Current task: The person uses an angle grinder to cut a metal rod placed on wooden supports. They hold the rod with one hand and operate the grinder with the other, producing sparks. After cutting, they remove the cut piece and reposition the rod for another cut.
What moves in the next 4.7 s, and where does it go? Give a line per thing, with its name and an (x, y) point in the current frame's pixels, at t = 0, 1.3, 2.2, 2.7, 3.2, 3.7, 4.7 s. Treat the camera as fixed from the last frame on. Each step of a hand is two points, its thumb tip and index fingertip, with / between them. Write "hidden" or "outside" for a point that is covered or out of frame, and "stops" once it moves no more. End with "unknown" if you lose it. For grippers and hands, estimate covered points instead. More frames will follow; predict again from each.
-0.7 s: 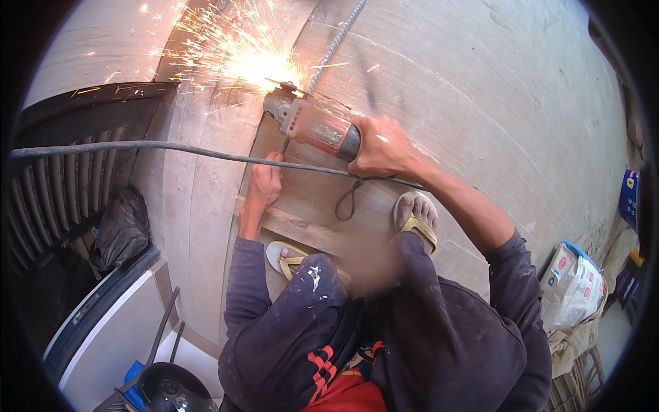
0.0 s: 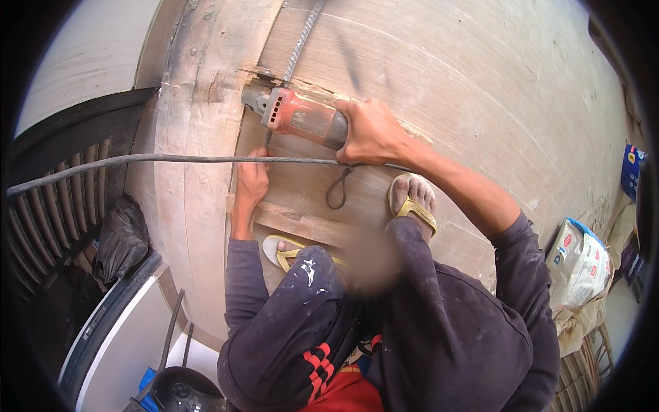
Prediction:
left hand: (263, 154)/(266, 159) (262, 153)/(266, 156) (269, 154)/(268, 148) (269, 154)/(269, 147) (256, 150)/(260, 149) (256, 149)/(259, 152) (259, 151)/(259, 145)

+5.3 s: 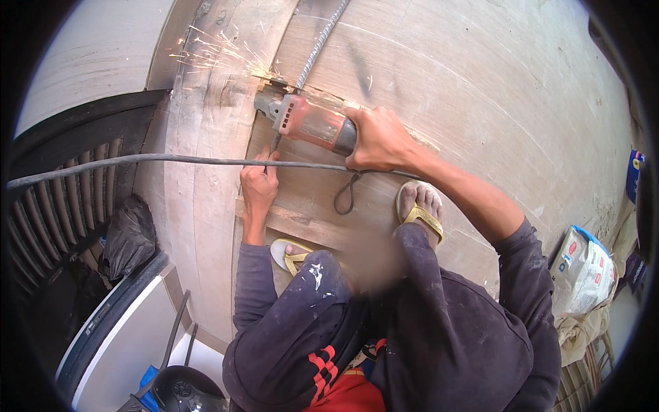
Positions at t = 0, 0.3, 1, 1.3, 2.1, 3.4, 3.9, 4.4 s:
red angle grinder: (307, 121) (311, 126) (250, 155) (286, 139) (331, 139) (181, 103) (202, 75) (202, 80)
ribbed metal rod: (303, 78) (303, 77) (284, 107) stops
left hand: (274, 156)/(273, 149) (274, 155)/(268, 151) (282, 219)/(298, 160) (368, 224)/(345, 166) (382, 229)/(336, 170) (199, 139)/(180, 135) (208, 113)/(184, 101) (203, 110)/(185, 100)
right hand: (357, 153)/(352, 127) (357, 159)/(349, 125) (307, 214)/(281, 155) (329, 212)/(304, 146) (338, 181)/(316, 144) (344, 225)/(347, 203) (362, 216)/(368, 196) (353, 214)/(361, 195)

